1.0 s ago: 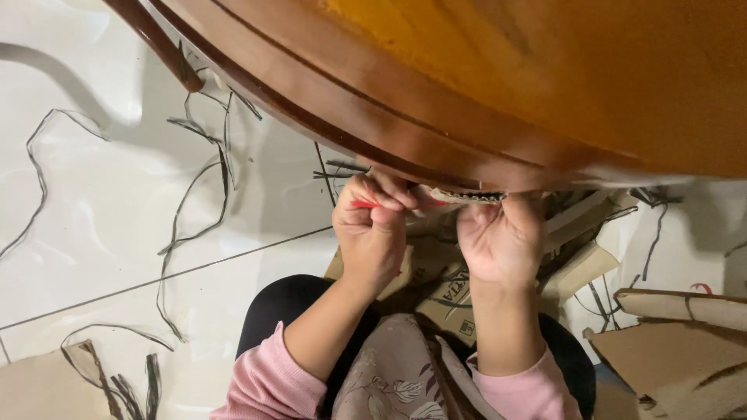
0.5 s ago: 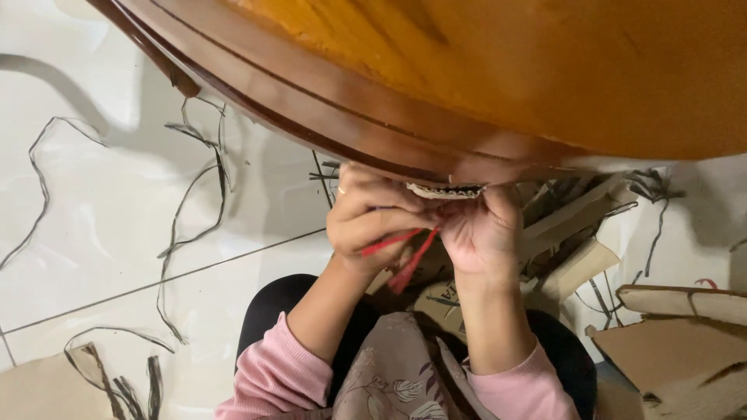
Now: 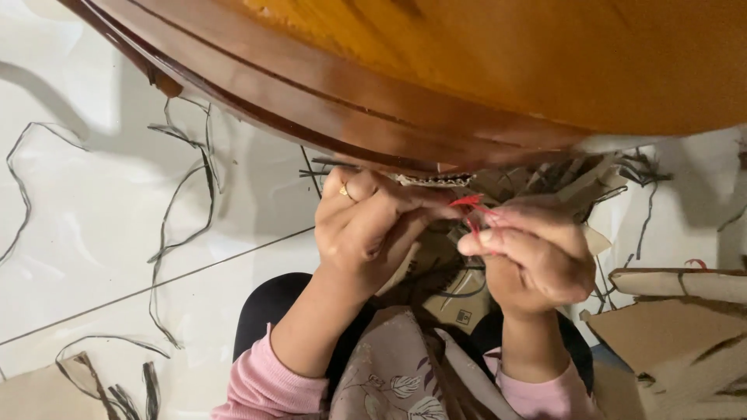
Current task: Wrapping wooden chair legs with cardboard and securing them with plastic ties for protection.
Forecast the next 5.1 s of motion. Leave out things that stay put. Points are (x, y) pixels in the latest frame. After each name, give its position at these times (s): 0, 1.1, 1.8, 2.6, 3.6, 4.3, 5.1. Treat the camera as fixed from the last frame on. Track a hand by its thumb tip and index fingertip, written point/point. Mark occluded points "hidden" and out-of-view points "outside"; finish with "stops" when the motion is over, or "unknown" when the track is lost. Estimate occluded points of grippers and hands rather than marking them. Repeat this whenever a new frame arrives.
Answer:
red plastic tie: (467, 210) (435, 221) (396, 196) (413, 200) (433, 208) stops
left hand: (451, 205)/(446, 196) (433, 212)/(447, 196) (427, 224)/(391, 232) (382, 240)/(417, 218) (411, 206)/(368, 161) (394, 196)/(383, 161) (449, 329)/(433, 324)
right hand: (459, 228)/(488, 237) (452, 202)/(473, 208) (454, 203)/(427, 186) (440, 199)/(435, 208) (458, 185)/(502, 156) (397, 191)/(399, 213) (482, 306)/(476, 289)

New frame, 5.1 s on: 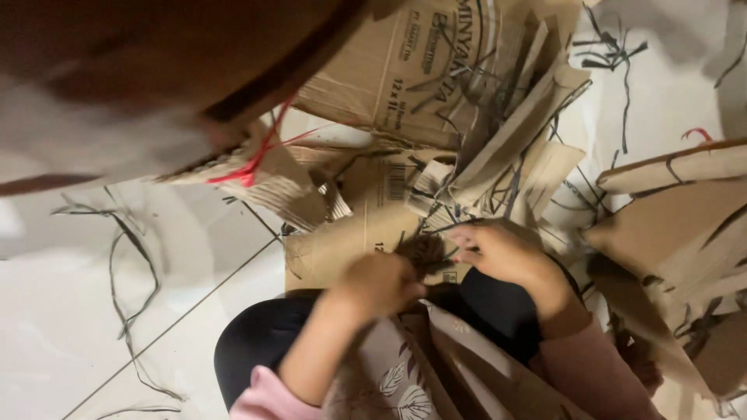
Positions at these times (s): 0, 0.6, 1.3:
black plastic tie: (430, 247) (443, 258) (444, 208)
left hand: (420, 292)/(406, 292) (441, 296)/(424, 302) (405, 253)/(400, 250)
right hand: (459, 257)/(451, 241) (413, 223)/(404, 200) (465, 187)/(459, 178)

